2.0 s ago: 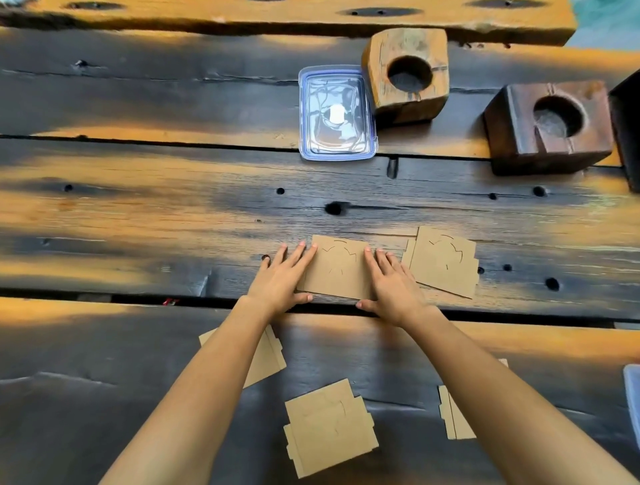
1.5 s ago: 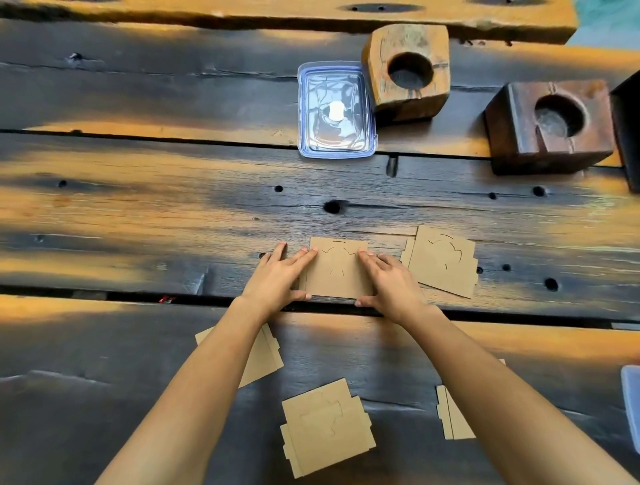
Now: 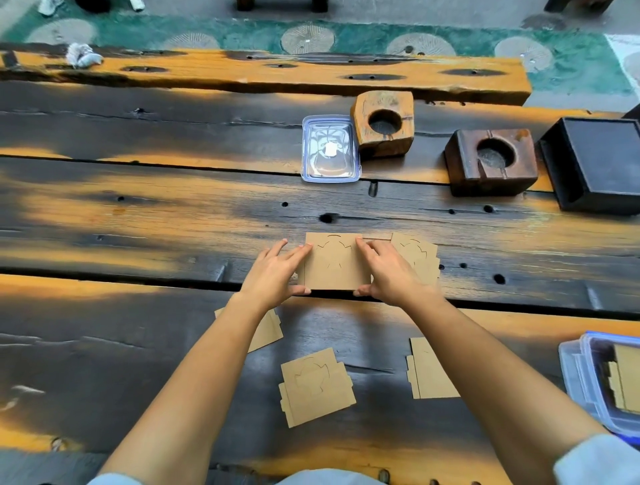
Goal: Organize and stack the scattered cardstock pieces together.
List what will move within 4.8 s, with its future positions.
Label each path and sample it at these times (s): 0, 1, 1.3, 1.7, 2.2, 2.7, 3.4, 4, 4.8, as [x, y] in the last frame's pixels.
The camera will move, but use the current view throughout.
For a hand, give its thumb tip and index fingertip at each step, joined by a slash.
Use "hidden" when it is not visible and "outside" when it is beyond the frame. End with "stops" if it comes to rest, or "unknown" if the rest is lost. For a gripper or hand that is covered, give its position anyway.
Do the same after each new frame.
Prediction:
brown cardstock piece: [334, 262] [321, 302] [320, 319] [313, 362] [316, 382] [314, 385] [315, 384] [323, 382] [348, 377]
left hand: [310, 290]/[307, 241] [297, 336]/[292, 284] [300, 358]/[290, 305] [298, 407]/[280, 351] [299, 424]/[281, 370] [298, 426]/[281, 376] [300, 433]/[285, 380] [303, 423]/[293, 391] [320, 409]/[316, 375]
right hand: [354, 292]/[361, 234] [341, 337]/[350, 274] [346, 353]/[348, 288] [344, 392]/[334, 323] [341, 413]/[334, 343] [338, 414]/[333, 347] [343, 410]/[329, 349] [348, 413]/[339, 354] [367, 417]/[373, 371]

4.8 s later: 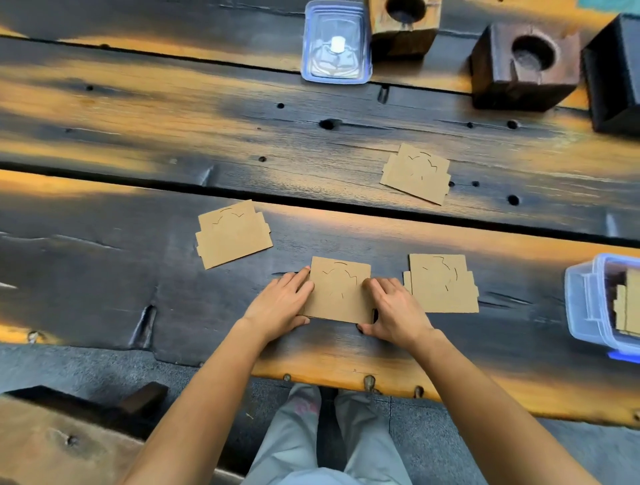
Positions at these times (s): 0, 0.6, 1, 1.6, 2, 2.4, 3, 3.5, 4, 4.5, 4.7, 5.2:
brown cardstock piece: [417, 174] [417, 174] [417, 174] [417, 174] [417, 174] [417, 174] [416, 174] [416, 170] [417, 169] [418, 170] [411, 173] [381, 192]
left hand: [308, 317]/[305, 286] [315, 319]/[311, 285] [309, 319]/[308, 285] [333, 281]/[326, 257] [365, 228]/[371, 185] [387, 200]/[395, 162] [390, 186]/[398, 144] [392, 186]/[402, 145] [395, 183]/[401, 146] [396, 184]/[404, 149] [388, 190]/[394, 155] [361, 211]/[362, 174]
right hand: [357, 326]/[366, 284] [359, 326]/[367, 281] [353, 323]/[364, 287] [367, 292]/[382, 271] [415, 242]/[434, 206] [430, 210]/[450, 178] [427, 196]/[450, 158] [429, 192]/[449, 158] [430, 191]/[445, 157] [430, 196]/[444, 154] [426, 203]/[437, 158] [402, 223]/[407, 175]

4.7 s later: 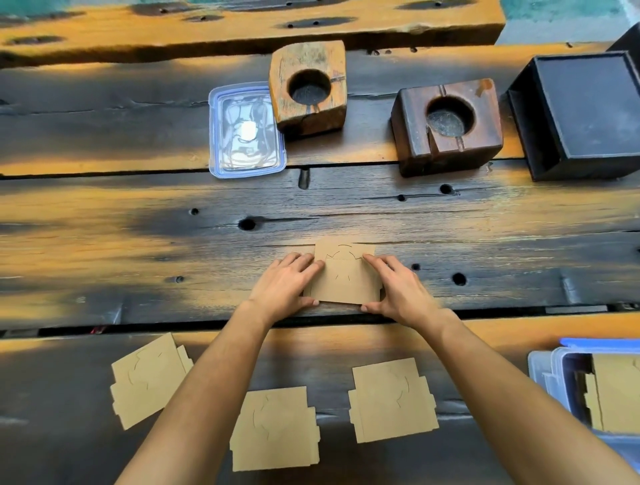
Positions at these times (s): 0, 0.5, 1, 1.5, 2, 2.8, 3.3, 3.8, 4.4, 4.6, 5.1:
brown cardstock piece: [344, 271] [311, 304] [283, 342] [273, 387] [272, 416] [277, 421] [279, 421] [278, 422] [277, 422] [276, 425] [274, 434]
left hand: [318, 300]/[320, 258] [287, 338]/[284, 292] [257, 385]/[254, 335] [243, 434]/[241, 383] [242, 465]/[240, 411] [246, 473]/[246, 419] [246, 476]/[246, 420] [247, 471]/[244, 428] [247, 477]/[243, 430] [254, 481]/[240, 426] [195, 448]/[170, 400]
right hand: [361, 309]/[367, 253] [335, 344]/[334, 284] [306, 388]/[304, 323] [294, 436]/[293, 366] [292, 468]/[294, 392] [298, 477]/[297, 402] [301, 473]/[297, 403] [300, 473]/[295, 401] [292, 483]/[302, 422] [278, 474]/[303, 421] [254, 413]/[260, 361]

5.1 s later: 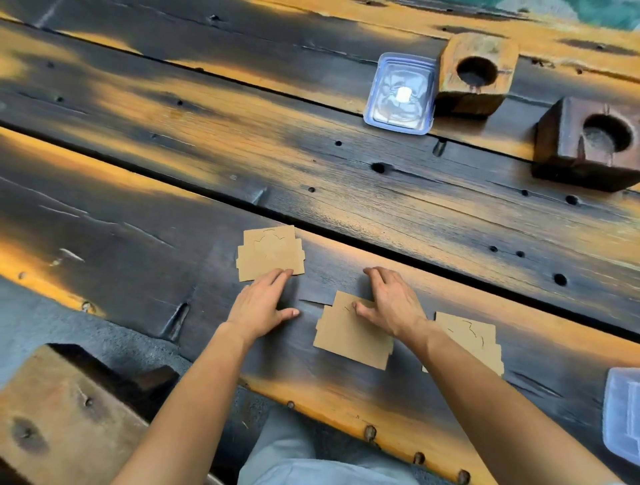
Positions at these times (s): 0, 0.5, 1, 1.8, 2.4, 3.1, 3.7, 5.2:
brown cardstock piece: [270, 253] [271, 252] [273, 253] [273, 251] [280, 252] [295, 263] [329, 281] [358, 324]
left hand: [300, 309]/[290, 268] [252, 283]/[247, 240] [253, 278]/[250, 237] [253, 274]/[251, 238] [256, 275]/[257, 239] [266, 285]/[272, 247] [299, 304]/[307, 265] [327, 349]/[332, 314]
right hand: [356, 301]/[368, 268] [301, 279]/[308, 237] [293, 278]/[295, 228] [292, 277]/[293, 234] [295, 282]/[300, 234] [306, 295]/[318, 242] [343, 318]/[356, 262] [368, 364]/[385, 325]

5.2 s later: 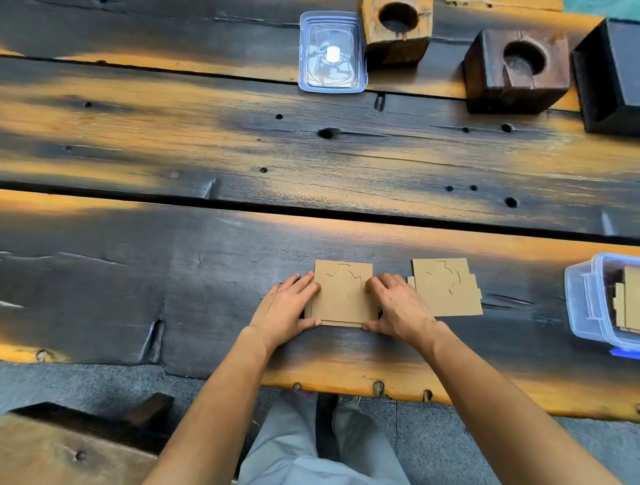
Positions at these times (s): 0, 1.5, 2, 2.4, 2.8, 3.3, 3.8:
left hand: [320, 323]/[315, 289] [321, 325]/[321, 288] [330, 326]/[318, 291] [357, 320]/[339, 282] [391, 325]/[380, 276] [402, 327]/[400, 277] [431, 324]/[427, 276]
right hand: [362, 326]/[368, 285] [365, 332]/[367, 293] [363, 334]/[370, 295] [391, 326]/[395, 290] [423, 327]/[427, 292] [442, 334]/[450, 304] [465, 326]/[469, 283]

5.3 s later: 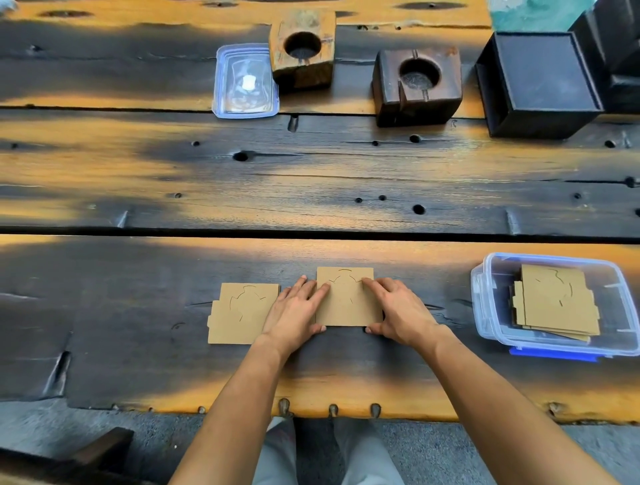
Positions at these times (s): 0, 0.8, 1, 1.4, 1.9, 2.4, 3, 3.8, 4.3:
brown cardstock piece: [346, 296] [279, 299] [266, 301] [257, 307] [252, 311] stops
left hand: [325, 322]/[326, 277] [252, 332]/[251, 286] [239, 334]/[239, 288] [226, 337]/[228, 293] [220, 340]/[223, 295] [222, 342]/[227, 300] [222, 341]/[231, 299] [217, 304]/[205, 289] [216, 310]/[216, 307]
right hand: [366, 328]/[366, 275] [293, 333]/[296, 279] [277, 336]/[281, 282] [264, 340]/[271, 287] [259, 343]/[267, 298] [262, 345]/[271, 302] [270, 347]/[268, 304] [253, 315]/[282, 302] [276, 311]/[280, 311]

